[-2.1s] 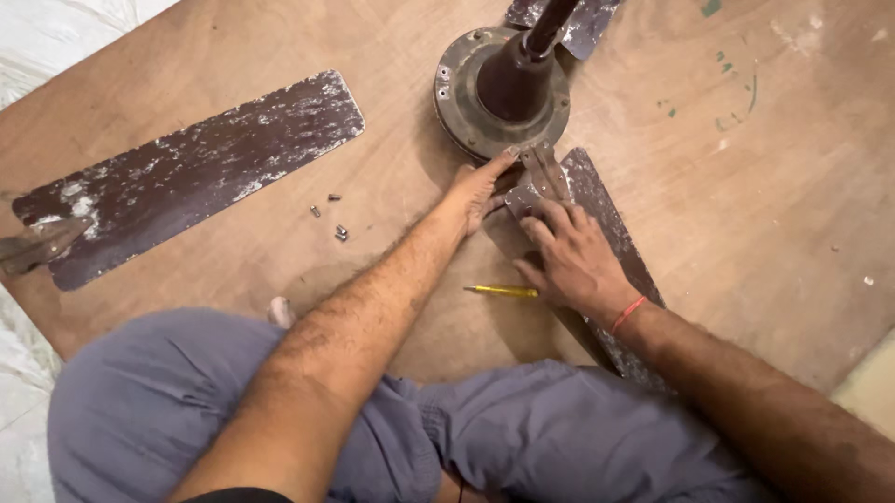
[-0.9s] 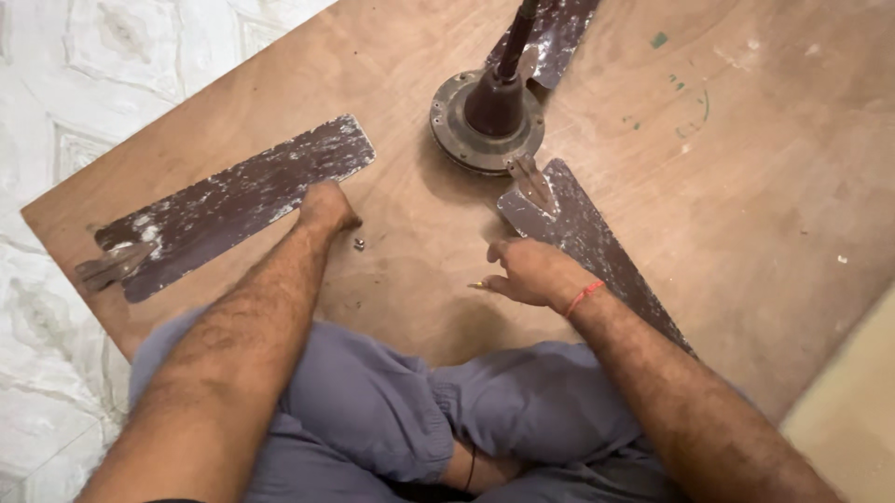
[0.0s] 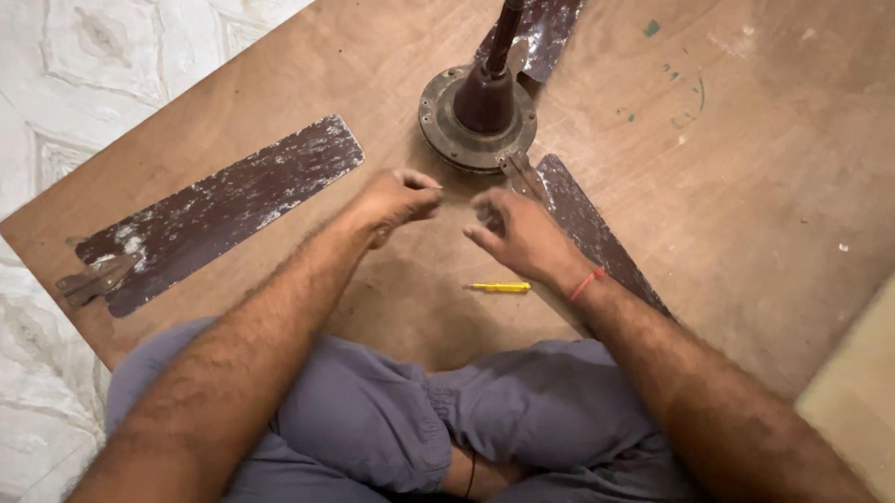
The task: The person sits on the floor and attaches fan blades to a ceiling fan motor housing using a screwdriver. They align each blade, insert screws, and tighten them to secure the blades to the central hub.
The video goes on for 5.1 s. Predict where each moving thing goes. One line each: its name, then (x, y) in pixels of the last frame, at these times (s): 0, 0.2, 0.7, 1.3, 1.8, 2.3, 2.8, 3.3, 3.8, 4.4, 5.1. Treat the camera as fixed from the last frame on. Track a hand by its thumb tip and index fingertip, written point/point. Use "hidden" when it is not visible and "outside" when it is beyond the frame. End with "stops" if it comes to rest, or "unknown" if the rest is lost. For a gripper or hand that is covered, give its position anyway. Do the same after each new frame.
brown fan blade with chipped paint: (598, 240) (598, 240) (598, 240) (598, 240) (598, 240) (554, 225) (550, 221) (553, 226) (546, 224) stops
small metal screw: hidden (469, 200) (478, 204) (510, 179) (520, 167) (528, 158) (534, 151) (523, 138) (508, 135) (505, 138) (503, 141)
left hand: (439, 192)/(436, 191) (469, 197)/(465, 192) (471, 196)/(475, 196) (428, 229)/(426, 222) (462, 208)/(445, 204) (498, 151)/(505, 153) (501, 158)/(509, 160) stops
right hand: (469, 232)/(478, 208) (468, 222)/(478, 207) (487, 206)/(482, 199) (516, 184)/(513, 177) (537, 165)/(542, 164) (540, 166)/(547, 162) (540, 165)/(544, 166) (536, 147)/(538, 140) (523, 147)/(521, 141) (523, 148)/(521, 145) (515, 147)/(525, 144)

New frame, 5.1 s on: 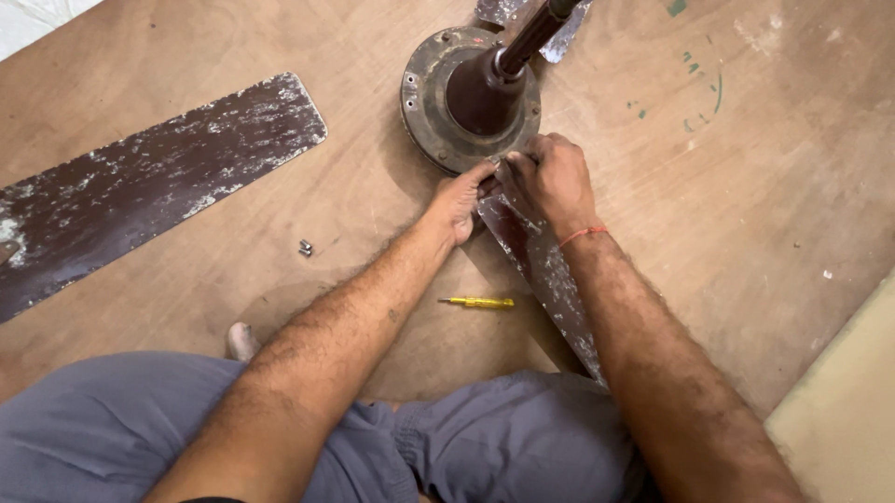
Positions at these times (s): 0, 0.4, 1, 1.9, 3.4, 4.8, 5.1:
small metal screw: hidden hidden hidden hidden (447, 247) (502, 167) (499, 169)
left hand: (493, 163)/(499, 166) (491, 163)/(499, 164) (492, 164)/(502, 165) (494, 160)/(503, 163) (486, 169)/(489, 177) (487, 156)/(494, 170) (477, 154)/(492, 171)
right hand: (513, 154)/(524, 152) (518, 166)/(521, 143) (513, 158)/(531, 150) (493, 211)/(535, 154) (427, 281)/(440, 266) (510, 175)/(513, 166) (508, 172)/(513, 164)

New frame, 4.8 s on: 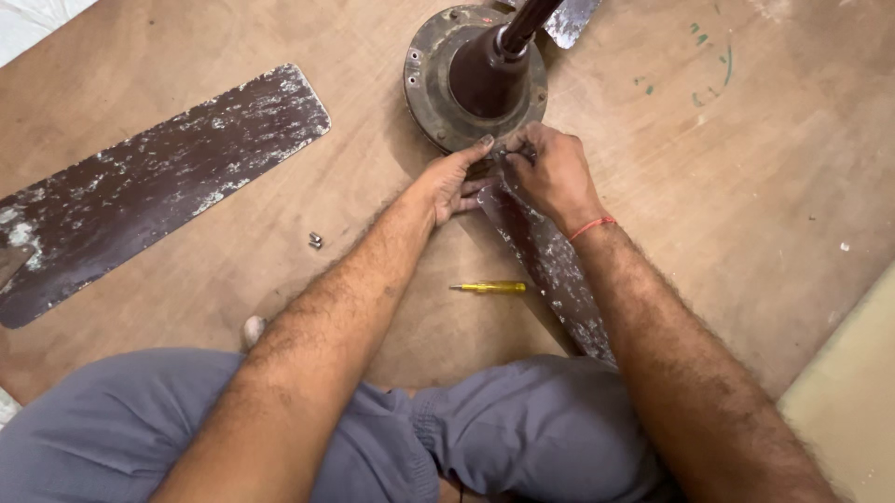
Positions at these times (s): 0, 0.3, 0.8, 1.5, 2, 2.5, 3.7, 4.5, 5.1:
brown fan blade with chipped paint: (555, 265) (555, 264) (558, 267) (555, 266) (549, 265) (551, 264) (562, 260) (561, 260) (578, 246)
yellow screwdriver: (489, 286) (489, 286) (489, 286) (489, 286) (489, 286) (489, 286) (489, 286) (489, 286) (470, 287)
right hand: (512, 159)/(515, 148) (509, 156)/(515, 146) (514, 156)/(520, 145) (508, 151)/(507, 143) (503, 141)/(522, 145) (503, 136)/(523, 153) (520, 151)/(516, 144) (510, 150)/(516, 143) (486, 279)/(493, 272)

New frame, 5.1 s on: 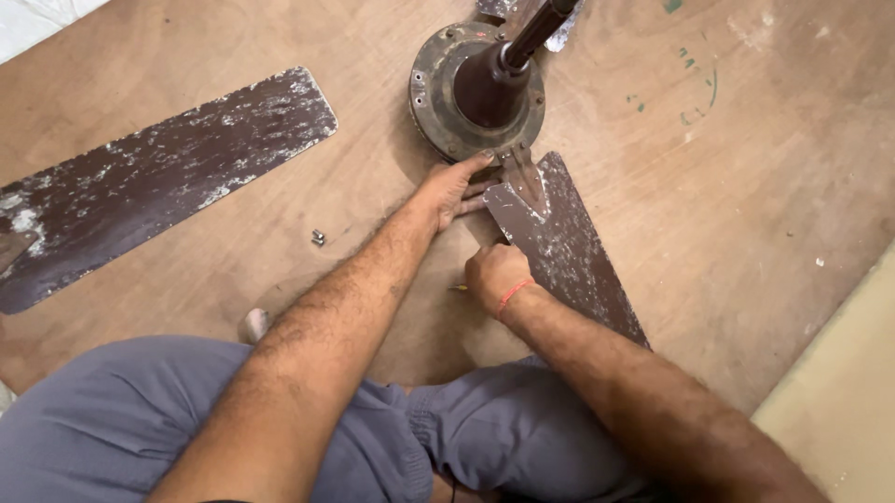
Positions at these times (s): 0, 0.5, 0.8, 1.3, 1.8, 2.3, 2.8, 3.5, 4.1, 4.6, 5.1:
yellow screwdriver: (463, 288) (531, 164) (560, 130) (557, 135) (544, 141) (544, 141) (541, 139) (540, 141) (535, 145) (536, 145) (524, 149)
right hand: (477, 281)/(484, 275) (553, 170)/(554, 163) (570, 130)/(563, 119) (561, 140)/(555, 127) (551, 133)/(559, 133) (555, 130)/(574, 132) (556, 131)/(575, 124) (550, 132)/(573, 145) (551, 147)/(539, 135) (559, 145)/(535, 137) (533, 134)/(550, 124)

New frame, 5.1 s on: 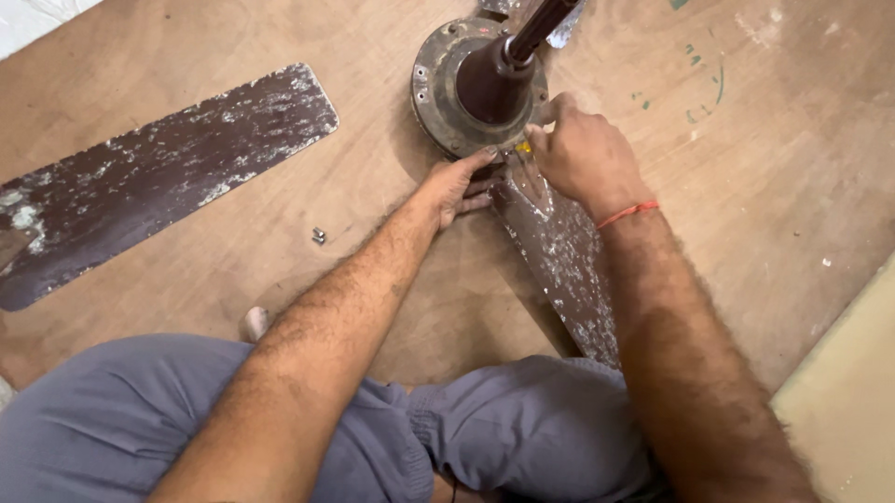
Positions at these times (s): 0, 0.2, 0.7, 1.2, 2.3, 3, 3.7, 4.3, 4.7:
right hand: (533, 132)/(550, 122) (533, 133)/(560, 138) (530, 135)/(554, 126) (534, 133)/(559, 135) (539, 137)/(559, 135) (532, 135)/(562, 142) stops

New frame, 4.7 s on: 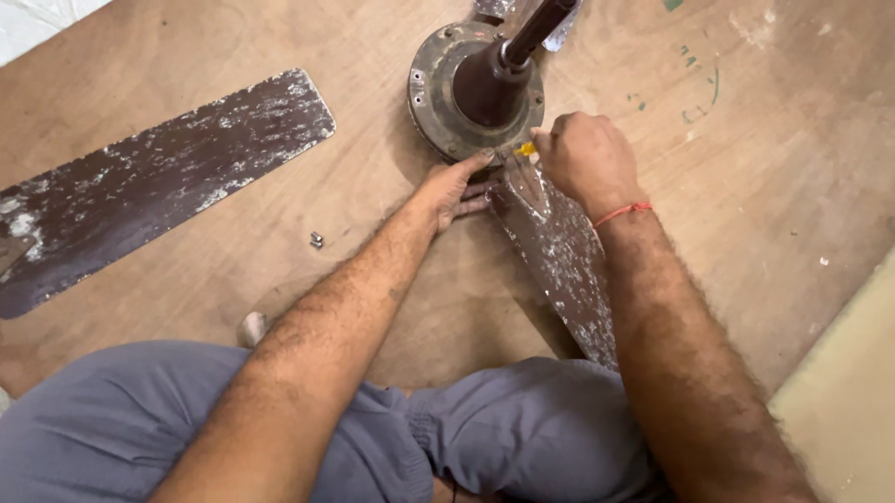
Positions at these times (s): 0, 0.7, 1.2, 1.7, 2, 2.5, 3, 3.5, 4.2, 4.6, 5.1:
brown fan blade with chipped paint: (562, 263) (565, 261) (564, 261) (566, 262) (561, 262) (556, 261) (548, 267) (537, 255) stops
yellow screwdriver: (527, 148) (550, 135) (548, 136) (548, 135) (548, 135) (537, 144) (528, 149) stops
left hand: (487, 155)/(492, 159) (486, 154)/(493, 160) (488, 155)/(492, 159) (486, 153)/(492, 158) (486, 154)/(491, 157) (481, 159)/(486, 157) (476, 156)/(479, 164) (477, 151)/(470, 164) (484, 154)/(478, 164) stops
right hand: (535, 131)/(556, 145) (565, 135)/(553, 126) (562, 135)/(553, 128) (545, 130)/(568, 124) (546, 128)/(570, 128) (548, 138)/(568, 133) (539, 145)/(561, 149) (541, 140)/(562, 141) (545, 151)/(553, 142) (542, 146)/(559, 142) (540, 143)/(555, 145)

